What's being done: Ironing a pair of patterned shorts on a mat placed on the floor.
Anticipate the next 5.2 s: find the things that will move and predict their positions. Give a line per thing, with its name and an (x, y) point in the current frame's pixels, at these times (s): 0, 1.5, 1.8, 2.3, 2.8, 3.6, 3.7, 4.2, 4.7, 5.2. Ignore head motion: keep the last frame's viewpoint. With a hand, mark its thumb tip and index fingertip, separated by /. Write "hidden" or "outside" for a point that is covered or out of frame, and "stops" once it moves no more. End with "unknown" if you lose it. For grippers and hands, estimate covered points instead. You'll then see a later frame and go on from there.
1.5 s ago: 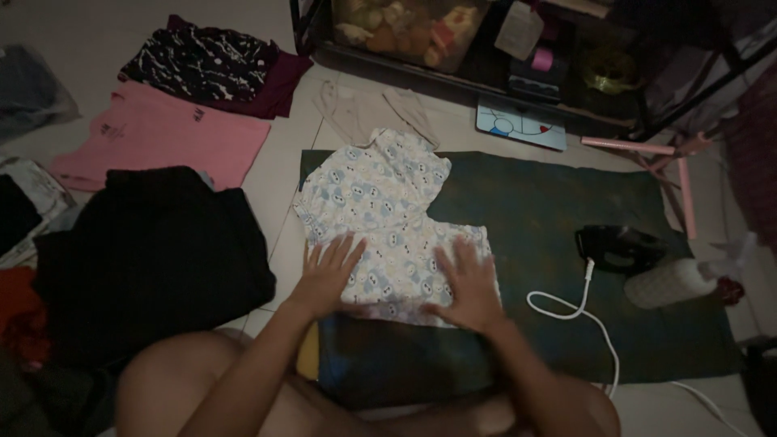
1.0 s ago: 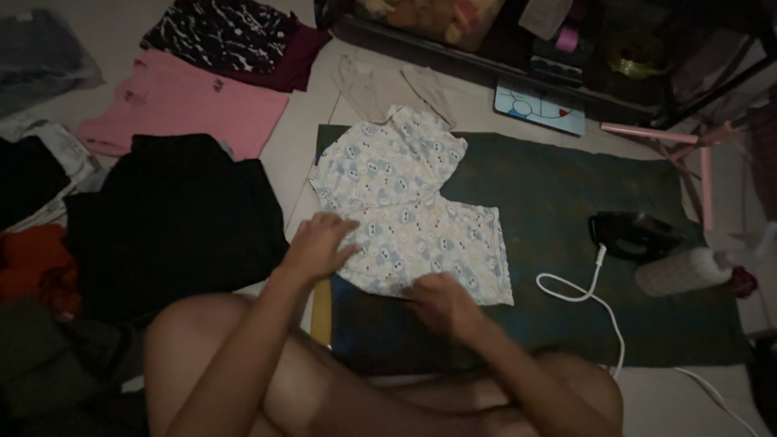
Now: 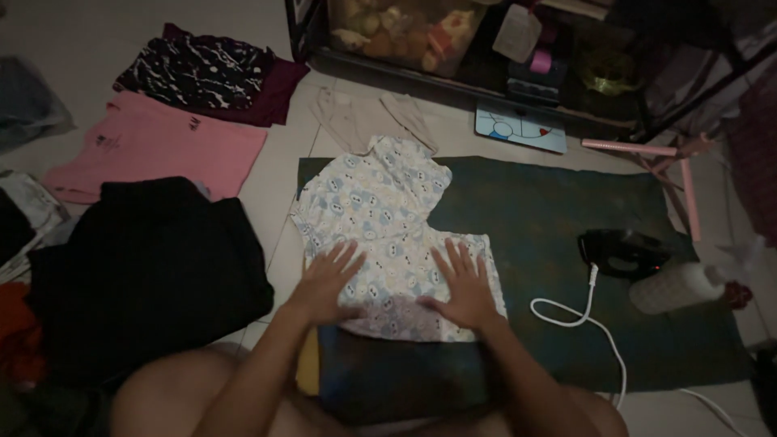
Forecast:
black clothes iron: (624, 252) (515, 218) (397, 276) (435, 262) (451, 263) (423, 303) (422, 290) (395, 306) (414, 318) (413, 270)
left hand: (358, 316)/(359, 251) (323, 282)/(304, 280) (316, 288)/(302, 273) (323, 263)/(308, 268) (315, 250)/(300, 251) (327, 300)/(300, 278) (326, 303)/(290, 267) (327, 280)/(306, 271) (322, 269)/(313, 271) (322, 249)/(312, 261)
right hand: (417, 301)/(433, 247) (538, 205)/(532, 221) (390, 267)/(411, 265) (423, 247)/(448, 263) (440, 253)/(461, 266) (427, 300)/(454, 294) (422, 289)/(452, 289) (391, 308)/(423, 298) (407, 310)/(444, 302) (404, 264)/(436, 268)

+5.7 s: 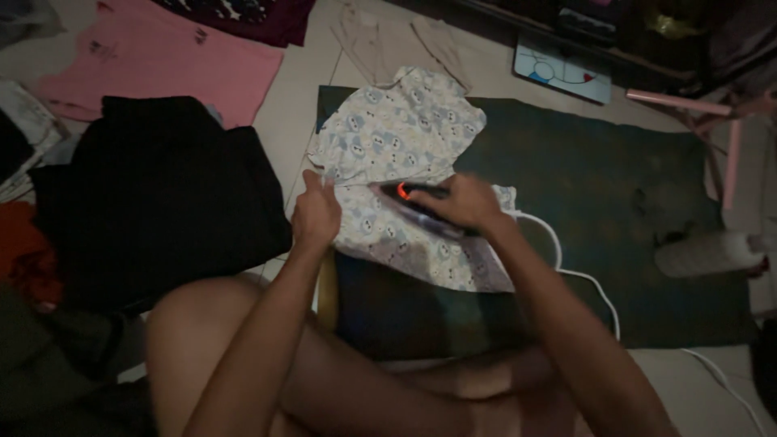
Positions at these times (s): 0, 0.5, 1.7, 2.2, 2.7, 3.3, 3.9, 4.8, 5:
white and blue patterned shorts: (401, 174) (402, 181) (418, 177) (412, 174) (408, 175) (414, 180) (420, 171) (431, 169) (423, 176)
black clothes iron: (427, 208) (450, 229) (487, 268) (473, 210) (426, 213) (423, 247) (467, 226) (605, 176) (645, 192)
left hand: (330, 180)/(315, 180) (347, 191)/(322, 192) (388, 205)/(378, 160) (369, 195)/(343, 151) (346, 165)/(335, 139) (339, 164)/(327, 141) (393, 233)/(392, 179) (412, 256)/(422, 192) (413, 288)/(431, 232)
right hand: (415, 200)/(443, 203) (437, 232)/(463, 227) (491, 275)/(511, 265) (478, 210)/(501, 213) (418, 214)/(450, 216) (421, 248)/(460, 252) (463, 223)/(498, 233) (636, 171)/(633, 176) (666, 195)/(683, 190)

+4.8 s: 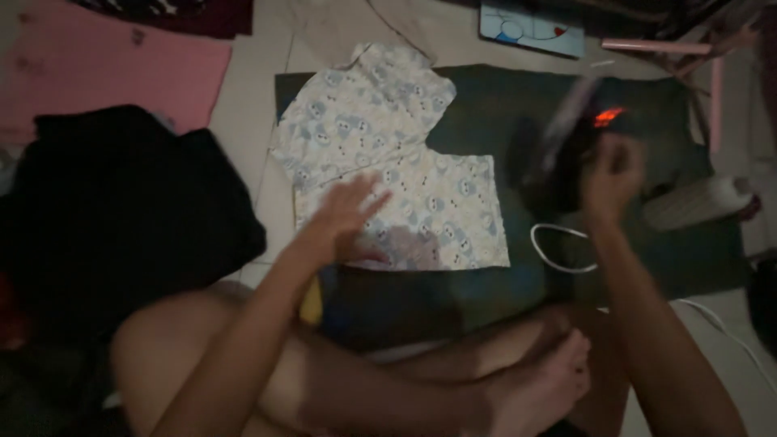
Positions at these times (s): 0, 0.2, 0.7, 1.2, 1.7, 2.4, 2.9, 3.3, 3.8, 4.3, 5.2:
white and blue patterned shorts: (391, 165) (385, 173) (388, 182) (391, 179) (386, 181) (381, 187) (383, 202) (354, 180) (357, 175) (380, 193) (434, 126)
black clothes iron: (573, 148) (617, 160) (629, 200) (636, 191) (635, 184) stops
left hand: (383, 258)/(384, 191) (390, 289)/(401, 229) (380, 278)/(391, 231) (369, 285)/(385, 234) (337, 285)/(373, 234) (307, 261)/(316, 248) (296, 282)/(313, 263) (258, 195)/(234, 172) (271, 194)/(260, 197) (305, 223)/(265, 204) (309, 97)/(307, 105)
right hand: (601, 140)/(599, 146) (635, 160)/(651, 153) (604, 205)/(609, 202) (593, 205)/(607, 199) (606, 213)/(664, 220) (497, 276)/(486, 259) (510, 188)/(504, 183) (414, 108)/(428, 93) (437, 156)/(447, 158) (475, 192)/(472, 197) (560, 143)/(553, 138)

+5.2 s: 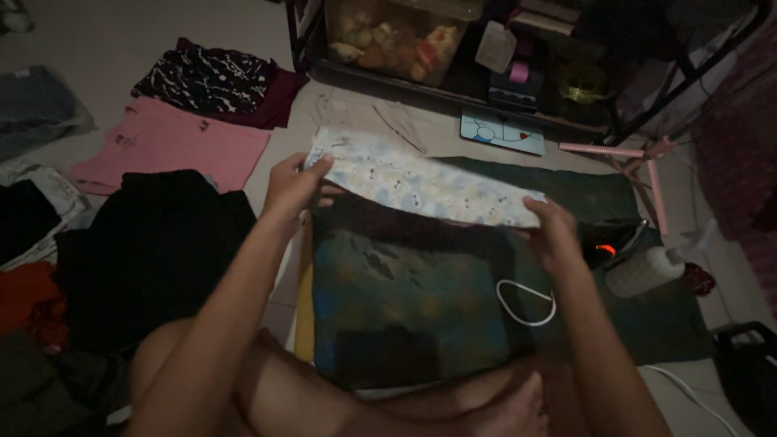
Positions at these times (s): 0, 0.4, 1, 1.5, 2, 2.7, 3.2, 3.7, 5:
white and blue patterned shorts: (422, 188) (406, 231) (399, 245) (402, 247) (397, 253) (395, 248) (396, 243) (401, 248) (462, 251)
black clothes iron: (607, 244) (607, 244) (607, 244) (607, 244) (523, 203) (433, 256) (436, 243) (489, 254) (601, 225)
left hand: (330, 162)/(328, 168) (322, 226)/(300, 220) (376, 267)/(369, 213) (327, 224)/(302, 214) (327, 230)/(307, 229) (322, 225)/(309, 227) (330, 226)/(306, 226) (336, 242)/(305, 230) (443, 220)/(433, 216)
right hand: (525, 207)/(521, 204) (496, 257)/(498, 253) (415, 268)/(429, 224) (584, 270)/(624, 274) (537, 193)/(531, 205) (435, 230)/(434, 248) (442, 218)/(446, 236) (494, 233)/(494, 254) (627, 216)/(617, 235)

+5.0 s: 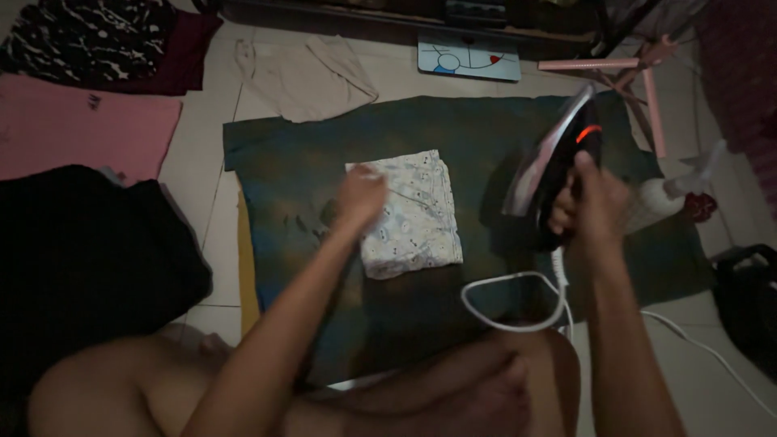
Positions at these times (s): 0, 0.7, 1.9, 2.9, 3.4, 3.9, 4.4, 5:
white and blue patterned shorts: (410, 215) (390, 217) (355, 120) (346, 193) (322, 201) (335, 200) (325, 209) (343, 195)
black clothes iron: (556, 170) (387, 222) (525, 186) (301, 222) (326, 204) (373, 191) (387, 186) (503, 186)
left hand: (385, 182)/(375, 178) (314, 243)/(314, 240) (401, 164)/(409, 144) (309, 239)/(302, 248) (303, 239)/(295, 248) (312, 224)/(295, 232) (305, 239)/(286, 234) (320, 238)/(296, 226)
right hand: (585, 156)/(575, 180) (382, 190)/(392, 218) (548, 162)/(550, 187) (313, 199)/(329, 222) (331, 190)/(347, 209) (371, 164)/(399, 184) (399, 156)/(420, 172) (492, 190)/(511, 183)

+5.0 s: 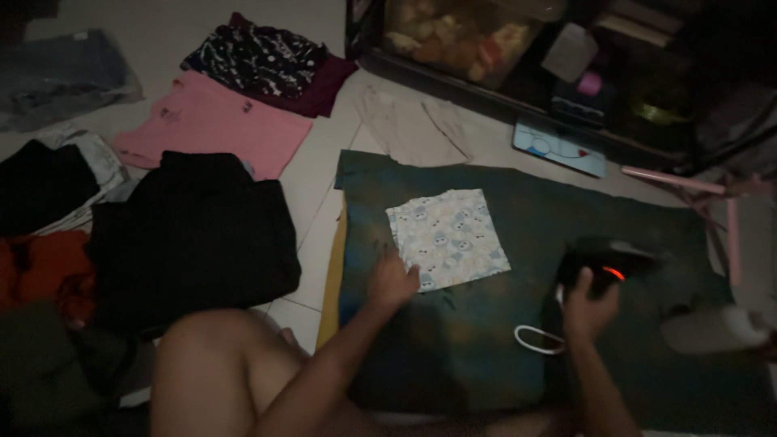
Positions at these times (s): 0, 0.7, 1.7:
white and blue patterned shorts: (448, 239) (446, 241) (395, 287)
left hand: (416, 271)/(395, 255) (419, 258)/(417, 249) (301, 224)/(300, 212)
right hand: (587, 271)/(605, 269) (564, 286)/(600, 287) (406, 248)/(396, 245)

